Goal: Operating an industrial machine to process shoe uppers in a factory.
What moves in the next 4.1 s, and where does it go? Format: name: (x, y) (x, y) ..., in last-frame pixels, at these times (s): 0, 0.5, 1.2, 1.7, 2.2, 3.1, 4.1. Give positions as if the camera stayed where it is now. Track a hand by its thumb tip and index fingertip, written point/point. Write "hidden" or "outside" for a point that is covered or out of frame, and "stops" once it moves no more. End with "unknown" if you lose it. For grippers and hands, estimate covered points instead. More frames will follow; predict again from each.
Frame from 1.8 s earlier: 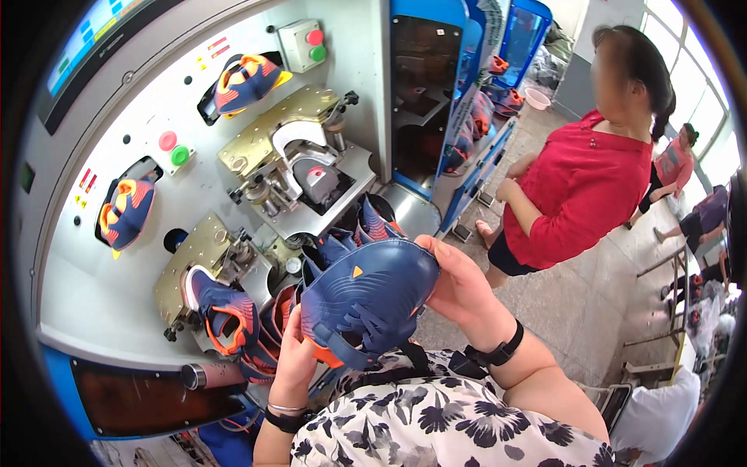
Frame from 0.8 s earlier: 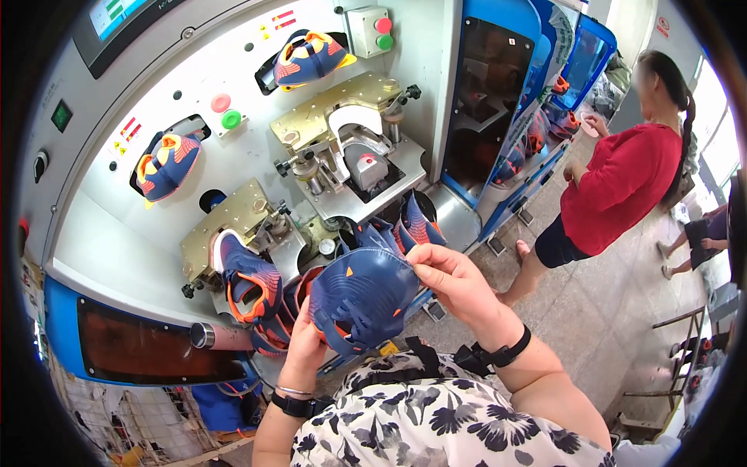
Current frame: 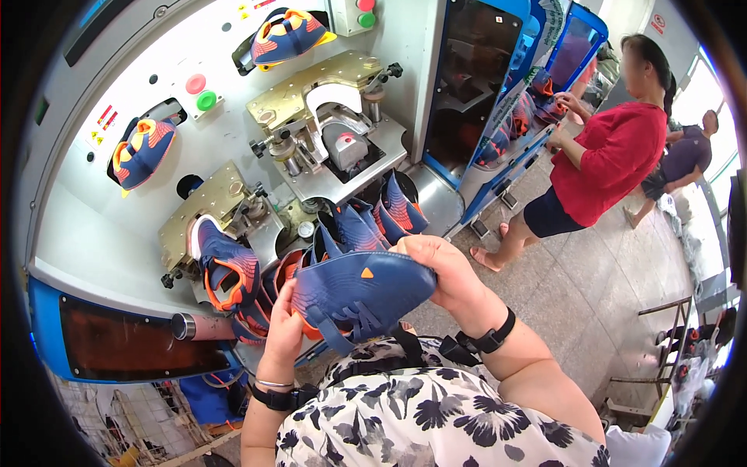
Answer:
navy and orange shoe upper: (360, 294) (357, 225) (443, 190) (428, 192) (435, 190) stops
navy and orange shoe upper: (286, 37) (286, 37) (286, 37) (286, 37) (284, 39) (409, 176) (349, 160)
left hand: (312, 301)/(307, 274) (343, 281)/(339, 253) (332, 307)/(338, 300) (278, 330)/(283, 327) (288, 343)/(286, 336) (381, 257)/(391, 242) (360, 176)/(367, 182)
right hand: (410, 236)/(400, 265) (387, 320)/(385, 301) (456, 234)/(463, 220) (437, 207)/(439, 184) (284, 44)/(286, 25) (421, 239)/(435, 222) (348, 177)/(344, 158)

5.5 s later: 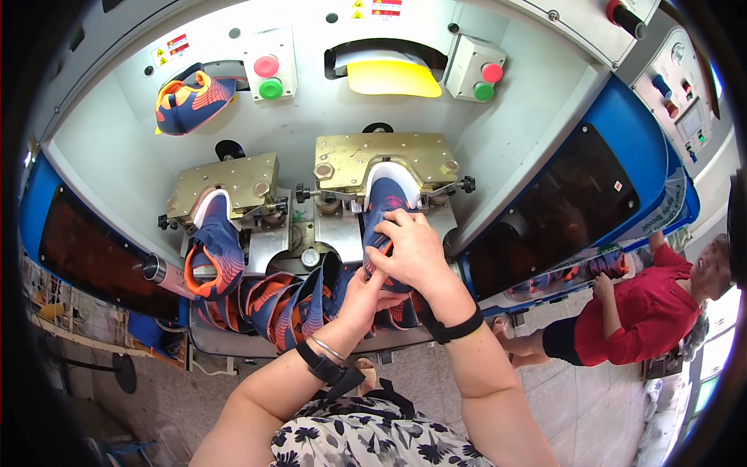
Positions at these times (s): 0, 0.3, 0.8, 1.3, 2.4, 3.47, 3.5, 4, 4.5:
navy and orange shoe upper: (396, 301) (396, 301) (396, 301) (396, 301) (436, 314) (298, 270) (292, 263) (392, 71) (401, 66)
left hand: (382, 260)/(391, 264) (382, 256)/(390, 261) (385, 264)/(390, 270) (220, 307)/(215, 309) (340, 335)/(332, 338) (266, 263)/(301, 250) (259, 260)/(296, 246) (191, 302)/(216, 287) (181, 321)/(202, 312)
right hand: (375, 252)/(382, 228) (375, 240)/(386, 207) (377, 245)/(386, 214) (425, 318)/(431, 307) (484, 305)/(477, 308) (358, 357)/(353, 337) (357, 354)/(349, 333) (403, 88)/(431, 70) (454, 118)/(453, 106)

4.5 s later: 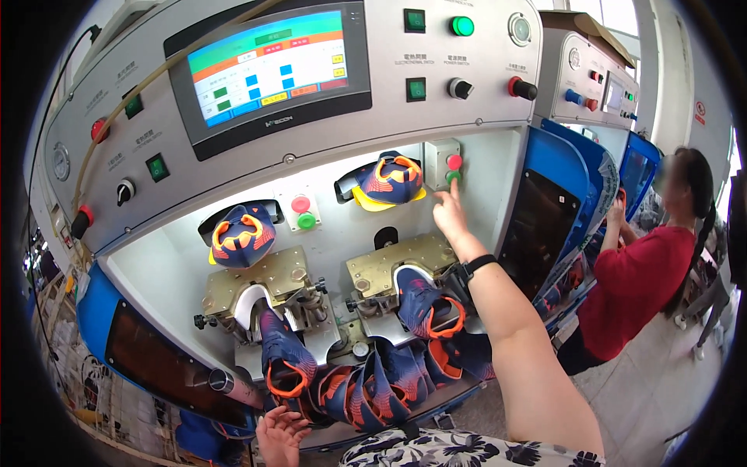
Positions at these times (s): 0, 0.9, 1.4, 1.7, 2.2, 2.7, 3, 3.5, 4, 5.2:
navy and orange shoe upper: (473, 354) (473, 354) (473, 354) (473, 354) (473, 354) (473, 354) (473, 354) (473, 354) (473, 354) (500, 346)
navy and orange shoe upper: (285, 355) (285, 355) (283, 352) (276, 368) (299, 411) (306, 417) (306, 427) (353, 419) (468, 388) (466, 363)
left hand: (262, 417)/(282, 406) (289, 398)/(287, 393) (264, 412)/(261, 404) (275, 416)/(272, 400) (303, 426)/(278, 407) (304, 432)/(283, 409) (305, 432)/(300, 408) (321, 428)/(329, 412) (447, 403)/(439, 398) (454, 393)/(452, 384)
right hand: (438, 204)/(434, 194) (354, 393)/(345, 383) (309, 396)/(300, 382) (312, 417)/(300, 411) (326, 424)/(323, 389) (327, 419)/(328, 385) (320, 421)/(324, 413) (395, 389)/(393, 387) (516, 382)/(522, 370) (499, 383)/(517, 358)

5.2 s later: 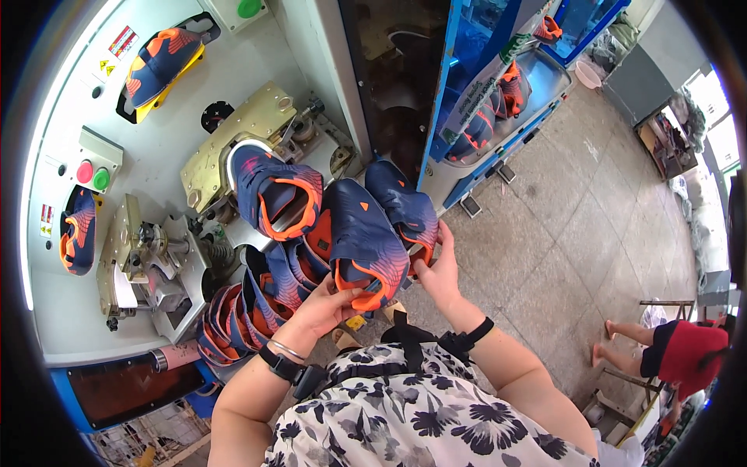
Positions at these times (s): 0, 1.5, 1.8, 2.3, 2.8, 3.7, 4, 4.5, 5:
navy and orange shoe upper: (406, 214) (400, 205) (405, 193) (399, 210) (373, 204) (350, 245) stops
navy and orange shoe upper: (364, 245) (335, 287) (371, 260) (317, 301) (311, 326) (218, 385) (210, 363) (173, 375) (173, 375)
navy and orange shoe upper: (78, 231) (78, 231) (78, 231) (78, 231) (78, 231) (78, 231) (78, 231) (81, 231) (169, 328)
left hand: (358, 291)/(357, 274) (328, 327)/(310, 286) (359, 296)/(351, 277) (300, 324)/(304, 300) (294, 345)/(298, 324) (237, 403)/(237, 389) (220, 376)/(222, 367) (212, 392)/(211, 394) (202, 378)/(205, 360)
right hand: (420, 261)/(442, 222) (413, 245)/(433, 216) (411, 241)/(428, 218) (419, 236)/(421, 216) (405, 224)/(409, 212) (328, 303)/(322, 301) (260, 347)/(253, 349) (84, 265)/(74, 246) (212, 377)/(198, 372)

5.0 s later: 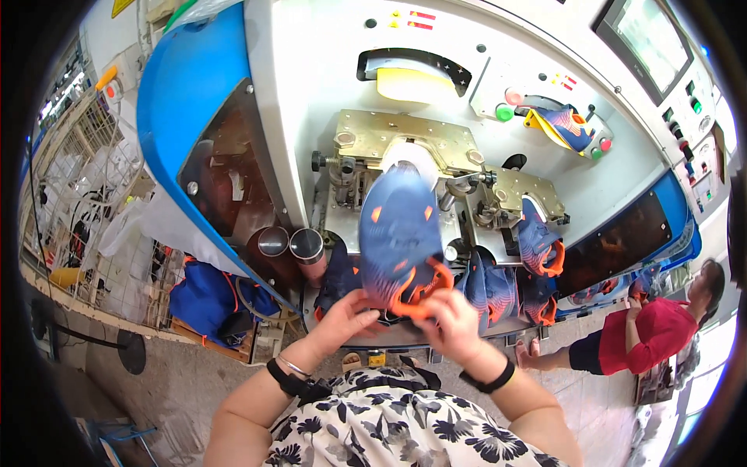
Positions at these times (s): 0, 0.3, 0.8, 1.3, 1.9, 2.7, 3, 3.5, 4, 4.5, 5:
navy and orange shoe upper: (539, 242) (539, 242) (539, 242) (539, 242) (539, 242) (536, 284) (542, 280) stops
navy and orange shoe upper: (403, 243) (400, 240) (393, 223) (393, 218) (394, 270) (376, 259) (393, 256) (396, 224) stops
left hand: (375, 310)/(380, 296) (385, 273)/(396, 273) (391, 248)/(397, 253) (385, 250)/(392, 254) (334, 270)/(358, 278) (321, 269)/(347, 274) (345, 273)/(369, 281) (382, 249)/(388, 250) (386, 243)/(391, 249) (388, 256)/(392, 247) (389, 255)/(392, 246)
right hand: (421, 318)/(426, 304) (410, 294)/(419, 272) (385, 241)/(399, 217) (382, 243)/(398, 215) (479, 272)/(481, 263) (544, 299)/(559, 303) (555, 252)/(574, 243) (379, 236)/(390, 214) (381, 226)/(402, 207) stops

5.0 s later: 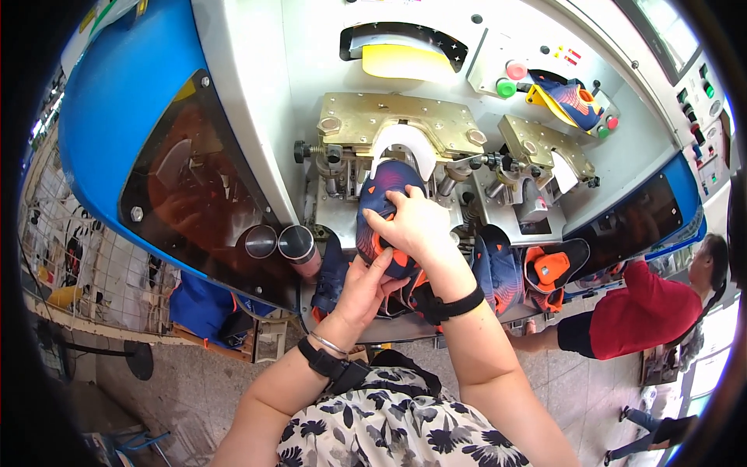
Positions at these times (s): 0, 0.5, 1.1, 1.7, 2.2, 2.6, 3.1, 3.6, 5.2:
navy and orange shoe upper: (502, 271) (502, 271) (502, 271) (502, 271) (502, 271) (502, 271) (502, 271) (547, 268) (495, 102)
left hand: (386, 249)/(389, 238) (392, 249)/(391, 236) (392, 250)/(388, 236) (390, 271)/(391, 261) (384, 268)/(386, 258) (362, 308)/(371, 322) (441, 332)/(446, 329) (498, 316)/(512, 298) (365, 252)/(390, 244)
right hand: (371, 213)/(395, 197) (369, 219)/(395, 194) (369, 218)/(396, 200) (378, 229)/(397, 192) (376, 229)/(397, 195) (468, 302)/(472, 284) (515, 293)/(518, 284) (541, 274)/(532, 275) (501, 166)/(516, 143)

